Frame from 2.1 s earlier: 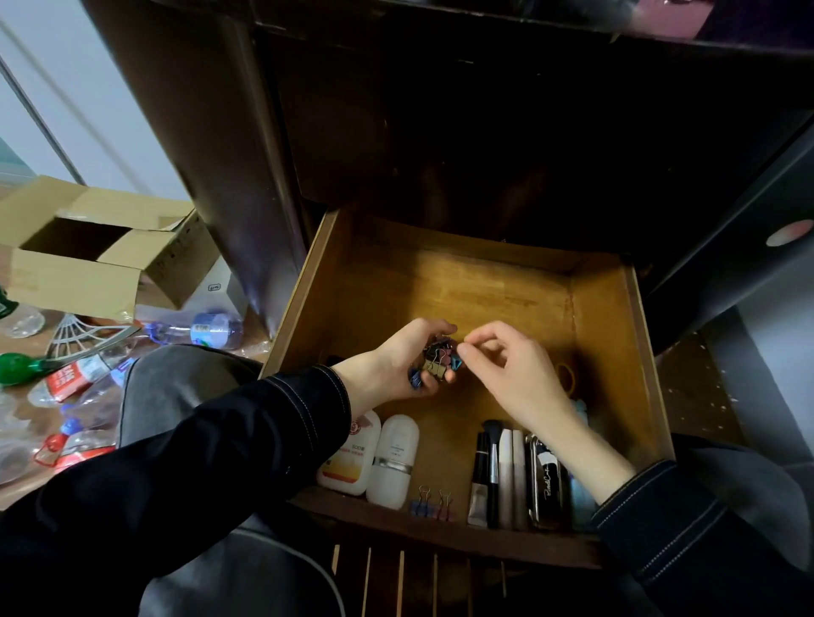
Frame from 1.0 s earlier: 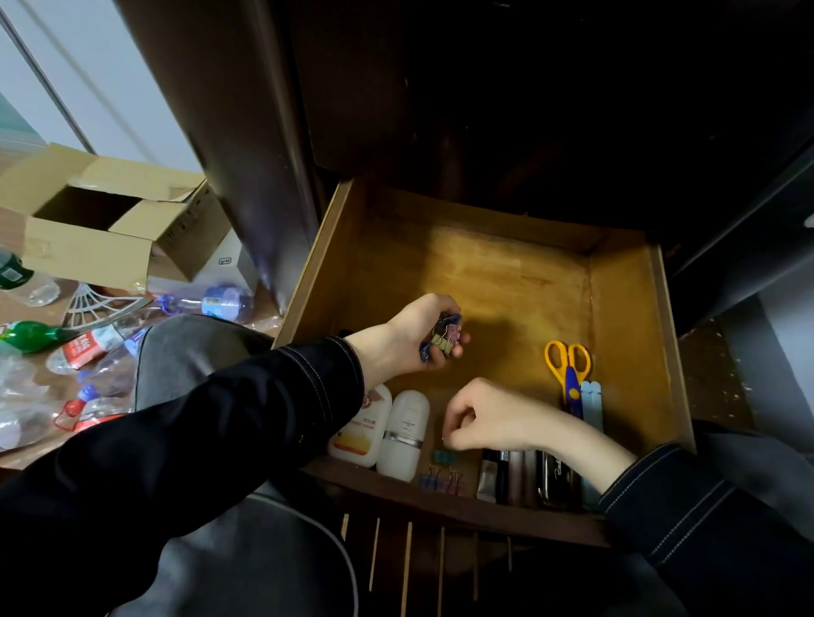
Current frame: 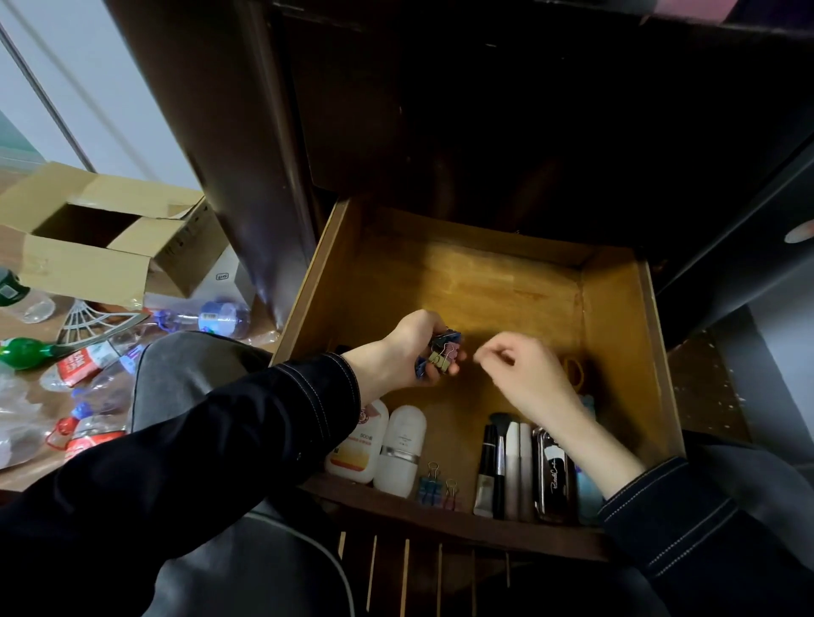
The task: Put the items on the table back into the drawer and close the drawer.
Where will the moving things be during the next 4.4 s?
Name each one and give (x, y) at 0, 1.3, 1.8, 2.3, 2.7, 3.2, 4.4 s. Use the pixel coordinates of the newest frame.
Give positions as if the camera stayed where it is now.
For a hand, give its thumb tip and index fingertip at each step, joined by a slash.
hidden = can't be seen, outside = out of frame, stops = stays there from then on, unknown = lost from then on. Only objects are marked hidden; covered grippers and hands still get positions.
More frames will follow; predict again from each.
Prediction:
handful of small colored binder clips: (440, 352) (434, 353) (434, 353) (435, 352) (441, 356) (449, 373) (436, 344)
small blue binder clip: hidden (472, 367) (453, 480) (452, 490) stops
small teal binder clip: hidden hidden hidden hidden (451, 346) (477, 368) (444, 450)
small pink binder clip: hidden hidden hidden hidden (456, 360) (466, 378) (449, 339)
left hand: (442, 336)/(459, 346) (458, 340)/(456, 345) (456, 339)/(455, 342) (456, 338)/(455, 343) (446, 338)/(470, 349) (469, 363)/(483, 365) (447, 333)/(456, 338)
right hand: (478, 350)/(472, 360) (473, 354)/(475, 358) (459, 464)/(457, 468) (460, 471)/(454, 474) (464, 383)/(471, 403) (478, 345)/(481, 343) (445, 436)/(449, 443)

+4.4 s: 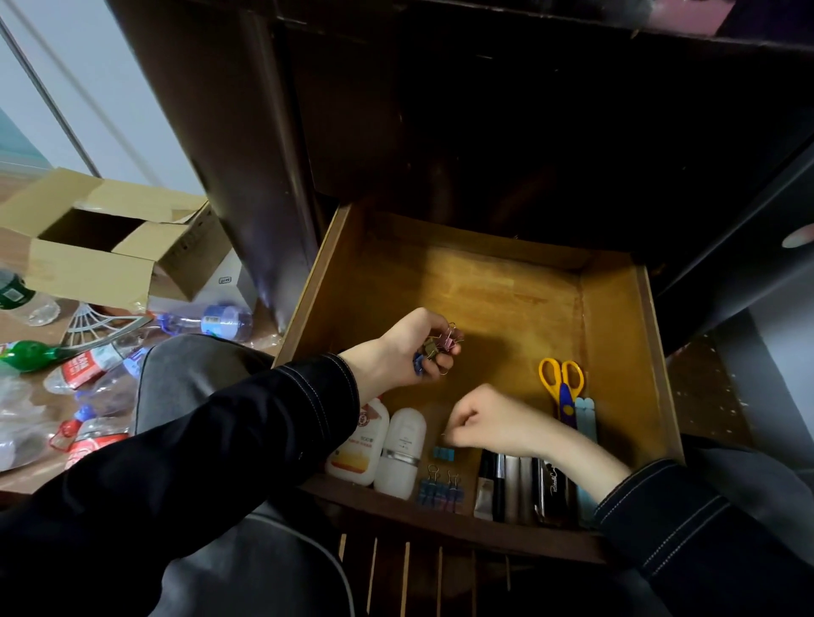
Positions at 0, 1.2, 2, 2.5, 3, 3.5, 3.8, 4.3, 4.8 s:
handful of small colored binder clips: (436, 347) (440, 362) (432, 358) (433, 358) (438, 366) (446, 378) (446, 374) (451, 367) (453, 368)
small teal binder clip: (444, 453) (432, 476) stops
small pink binder clip: (449, 342) (454, 358) (455, 472) (454, 479) stops
left hand: (447, 337)/(455, 341) (457, 348)/(458, 355) (451, 341)/(458, 349) (451, 341)/(457, 350) (452, 344)/(470, 358) (473, 307)/(478, 355) (469, 307)/(473, 352) (466, 323)/(474, 347) (473, 318)/(479, 349)
right hand: (444, 439)/(449, 446) (469, 343)/(467, 350) (456, 456)/(455, 457) (455, 463)/(454, 465) (479, 348)/(474, 357) (465, 372)/(463, 367) (462, 374)/(462, 364) (469, 369)/(467, 366) (469, 371)/(471, 361)

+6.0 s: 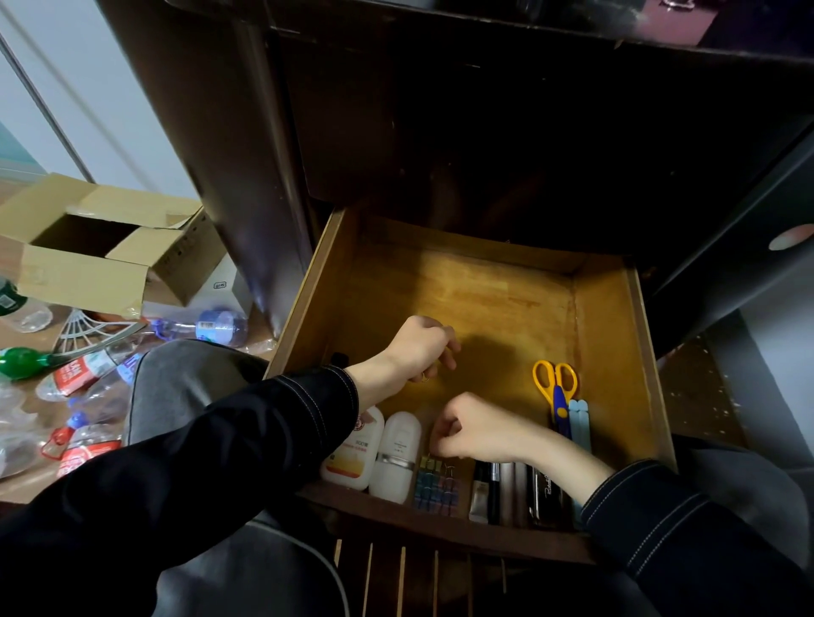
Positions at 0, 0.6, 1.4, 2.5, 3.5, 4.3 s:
small yellow binder clip: hidden hidden (436, 373) (456, 356) (452, 465) (451, 470)
left hand: (444, 339)/(454, 351) (441, 335)/(452, 350) (461, 315)/(462, 355) (449, 352)/(458, 355) (442, 339)/(449, 343) (434, 338)/(448, 344)
right hand: (434, 447)/(441, 449) (434, 449)/(444, 453) (446, 371)/(444, 377) (462, 350)/(462, 342) (449, 450)/(452, 451) (446, 425)/(457, 439)

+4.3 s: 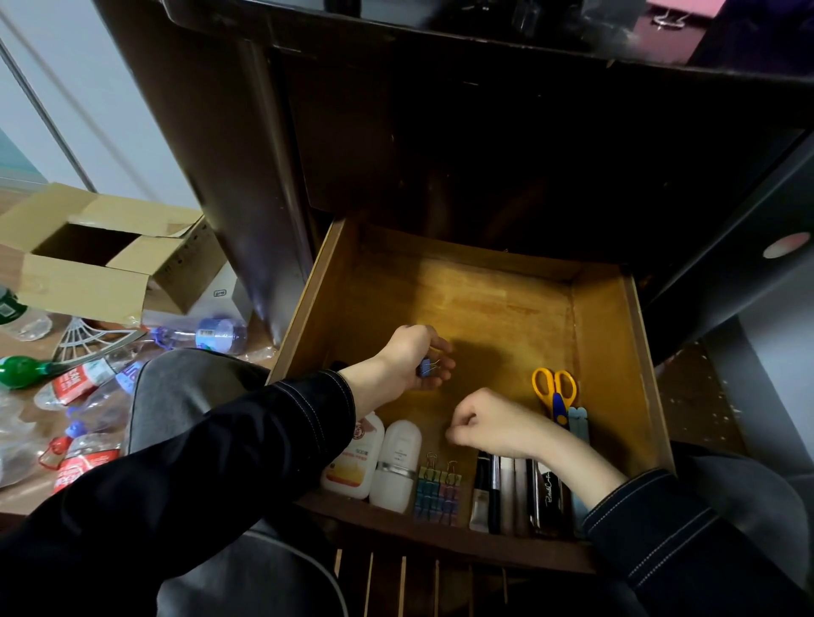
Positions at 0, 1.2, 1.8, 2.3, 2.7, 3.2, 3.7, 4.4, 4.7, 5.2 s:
small blue binder clip: (426, 368) (442, 420) (442, 460) (442, 465) (442, 464) hidden hidden hidden hidden hidden
large pink binder clip: (687, 5) (687, 5) (687, 5) (687, 5) (687, 5) (687, 5) (687, 5) (663, 8) (656, 10) outside
left hand: (434, 346)/(448, 351) (430, 357)/(444, 354) (426, 379)/(435, 360) (424, 378)/(436, 359) (424, 375)/(435, 358) (444, 263)/(455, 257) outside outside outside outside
right hand: (447, 433)/(457, 447) (453, 409)/(451, 419) (448, 444)/(450, 446) (451, 451)/(450, 451) (450, 425)/(454, 434) (548, 209)/(532, 202) (639, 9)/(622, 17) outside outside outside

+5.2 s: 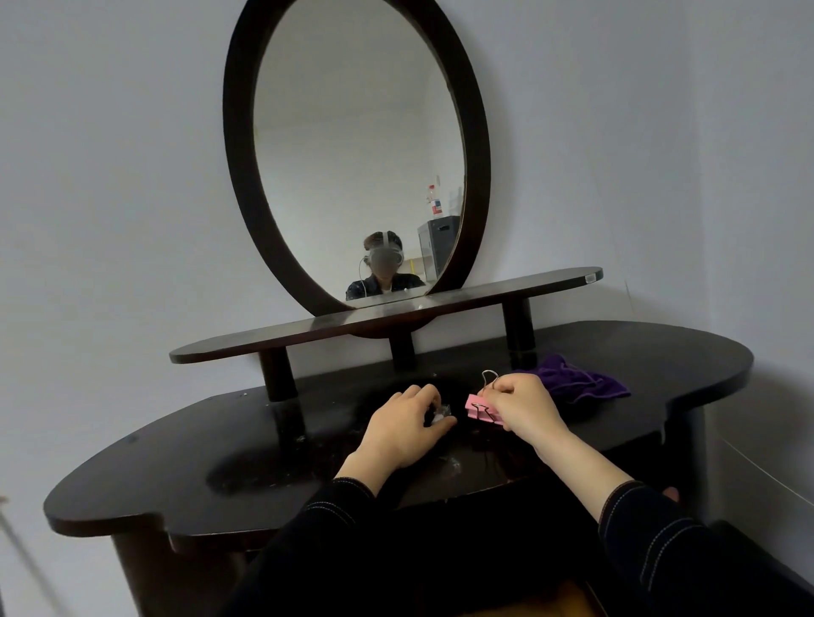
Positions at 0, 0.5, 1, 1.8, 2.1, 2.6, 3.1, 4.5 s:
large pink binder clip: (483, 407) (486, 414) (486, 416) (469, 468) outside outside outside outside
round black and pink cosmetic jar: hidden hidden hidden (401, 568) outside outside outside outside
small clear vial with white cap: (440, 413) (441, 409) (431, 404) (413, 495) outside hidden hidden outside
left hand: (453, 416)/(438, 408) (449, 415)/(447, 398) (440, 401)/(428, 400) (413, 486)/(435, 494) outside outside outside outside
right hand: (486, 388)/(492, 412) (490, 392)/(499, 412) (503, 397)/(486, 397) (458, 453)/(461, 460) outside outside outside outside

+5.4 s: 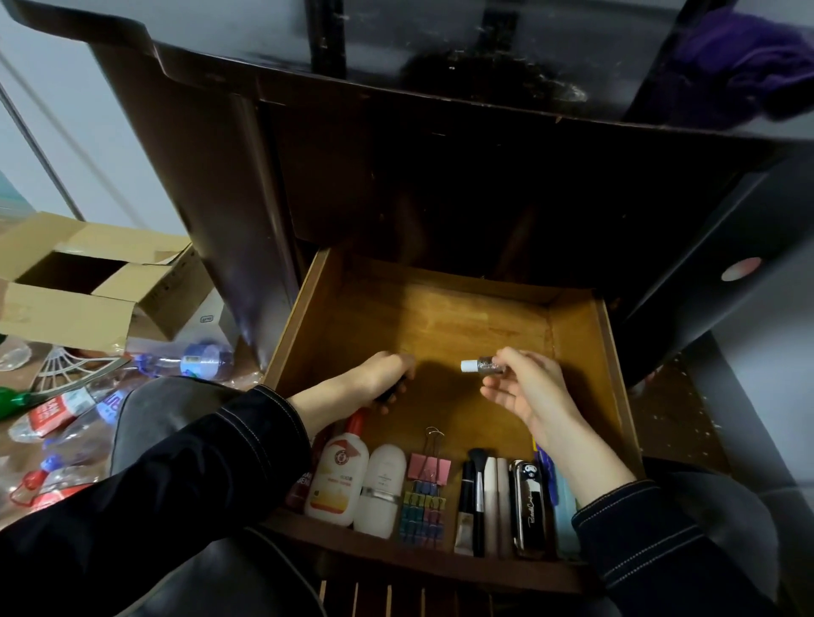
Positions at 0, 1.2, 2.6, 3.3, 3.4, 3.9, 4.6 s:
round black and pink cosmetic jar: (390, 389) (508, 437) stops
small clear vial with white cap: (482, 366) (492, 357) (459, 378) (425, 383) (399, 388) (353, 393) (343, 422)
left hand: (412, 369)/(413, 379) (480, 355)/(481, 370) (462, 382)/(457, 368) (377, 353)/(385, 339) (328, 344)/(340, 329) (299, 351)/(313, 347) (298, 349)/(312, 350)
right hand: (492, 362)/(493, 360) (508, 359)/(511, 349) (494, 402)/(485, 402) (426, 367)/(428, 361) (401, 369)/(404, 361) (343, 366)/(363, 362) (342, 395)/(345, 388)

